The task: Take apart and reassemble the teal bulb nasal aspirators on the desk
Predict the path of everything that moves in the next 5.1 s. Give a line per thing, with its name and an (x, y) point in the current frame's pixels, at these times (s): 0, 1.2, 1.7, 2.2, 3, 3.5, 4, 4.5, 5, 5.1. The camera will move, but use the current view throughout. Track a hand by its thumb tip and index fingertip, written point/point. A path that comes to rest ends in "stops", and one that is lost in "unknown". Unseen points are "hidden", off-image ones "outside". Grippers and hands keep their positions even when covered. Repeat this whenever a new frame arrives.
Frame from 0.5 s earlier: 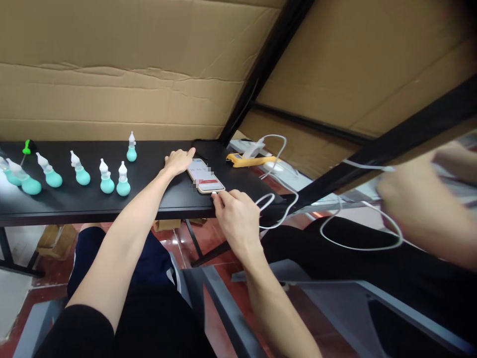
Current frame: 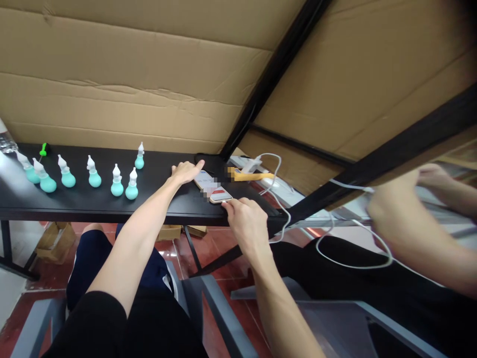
white charging cable: (285, 229) (279, 239) stops
teal bulb nasal aspirator: (139, 160) (137, 160) (149, 174) hidden hidden hidden hidden hidden hidden hidden
teal bulb nasal aspirator: (132, 190) (132, 190) (135, 186) (151, 161) (151, 165) (152, 167) (151, 165) stops
small translucent nozzle tip: (141, 146) (139, 145) (149, 158) hidden hidden hidden hidden hidden hidden hidden
small translucent nozzle tip: (134, 173) (134, 173) (139, 171) (150, 141) (149, 149) (159, 155) (157, 156) (156, 159) stops
left hand: (203, 160)/(195, 172) (130, 181)/(126, 170) (135, 184)/(135, 181) (149, 155)/(151, 156) (155, 159)/(149, 158) (158, 166)/(157, 160) (155, 164)/(155, 157) (155, 163)/(152, 164) (156, 165)/(157, 160) (155, 165)/(157, 159)
right hand: (226, 202)/(225, 212) (133, 150)/(134, 148) (142, 166)/(144, 164) (148, 150)/(152, 160) (160, 135)/(156, 150) (158, 138)/(156, 151) (153, 152)/(156, 157) (159, 163)/(157, 161) (149, 157)/(152, 158) (152, 156)/(153, 157)

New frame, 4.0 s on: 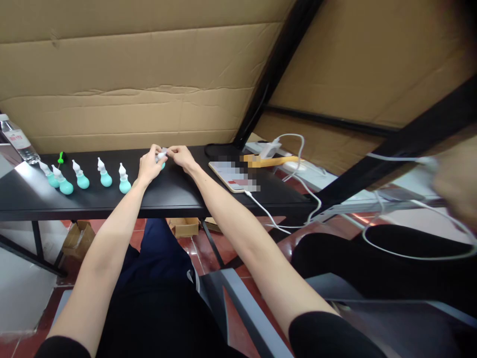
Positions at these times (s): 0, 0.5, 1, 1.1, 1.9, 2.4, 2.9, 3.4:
small translucent nozzle tip: (164, 152) (164, 155) (163, 158) (164, 157) (182, 158) (180, 158) hidden hidden
right hand: (161, 149)/(164, 154) (168, 159)/(166, 158) (157, 154)/(160, 154) (160, 153)/(161, 154) (182, 160)/(180, 153) (172, 133)/(172, 135) (158, 152)/(158, 157) (157, 157)/(156, 157)

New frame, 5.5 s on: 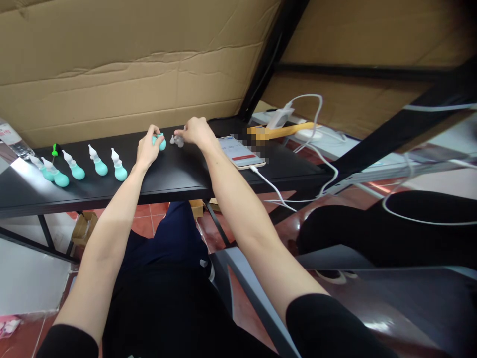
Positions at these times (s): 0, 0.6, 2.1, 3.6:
teal bulb nasal aspirator: (162, 143) (162, 143) (158, 143) (151, 137)
left hand: (161, 139)/(163, 134) (160, 141)/(159, 140) (156, 145)/(153, 129) (153, 146)/(150, 134)
right hand: (167, 133)/(179, 132) (170, 140)/(166, 135) (164, 145)/(153, 138) (158, 135)/(151, 133)

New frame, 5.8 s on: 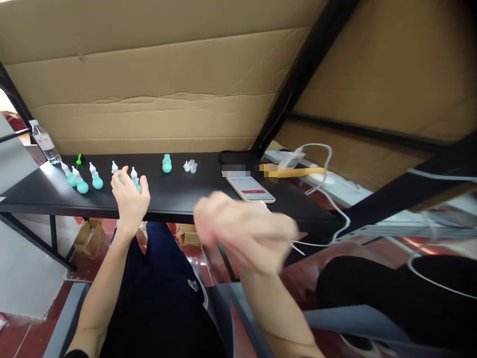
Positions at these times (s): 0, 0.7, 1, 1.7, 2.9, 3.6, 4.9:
teal bulb nasal aspirator: (136, 184) (167, 164) (163, 163) (166, 168) (168, 163) (167, 168) (168, 172)
small translucent nozzle tip: (133, 171) (179, 160) (187, 163) (187, 165) hidden hidden hidden
clear plastic collar: hidden (174, 161) (170, 157) (174, 164) (181, 163) (197, 163) (197, 170)
left hand: (139, 178)/(131, 169) (175, 166)/(179, 161) (169, 160)/(170, 159) (169, 169)/(173, 165) (178, 163)/(177, 153) (173, 164)/(171, 166) (169, 167)/(168, 168)

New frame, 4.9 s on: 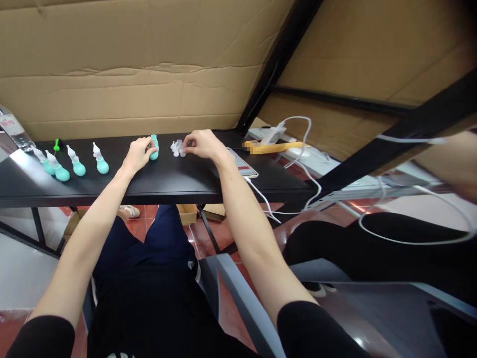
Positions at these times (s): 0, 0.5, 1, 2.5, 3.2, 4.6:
teal bulb nasal aspirator: (102, 165) (102, 165) hidden (137, 154) (142, 146) (144, 153)
small translucent nozzle tip: (95, 148) (95, 148) hidden (174, 149) (175, 152) hidden
clear plastic collar: hidden hidden hidden (140, 148) (144, 142) (178, 133)
left hand: (154, 149)/(154, 151) (154, 149)/(154, 151) (108, 140)/(97, 125) (145, 151)/(144, 154) (147, 145)/(146, 146) (147, 156)/(152, 144)
right hand: (182, 151)/(182, 151) (180, 148)/(182, 149) (179, 141)/(180, 145) (166, 151)/(173, 153) (169, 157)/(175, 158) (173, 136)/(170, 131)

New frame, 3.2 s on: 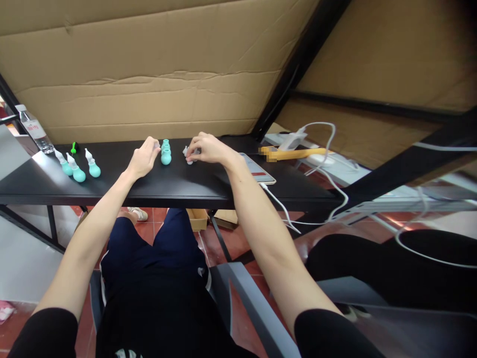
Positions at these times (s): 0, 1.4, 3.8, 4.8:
teal bulb nasal aspirator: (155, 149) (157, 156) (165, 163) (165, 164)
clear plastic collar: (157, 145) (192, 136) (197, 157) (196, 158)
left hand: (160, 148)/(159, 149) (160, 159)/(165, 147) (168, 163)/(165, 157) (102, 147)/(86, 136)
right hand: (182, 160)/(187, 161) (187, 139)/(184, 134) (197, 158)/(197, 158) (194, 154)/(197, 154)

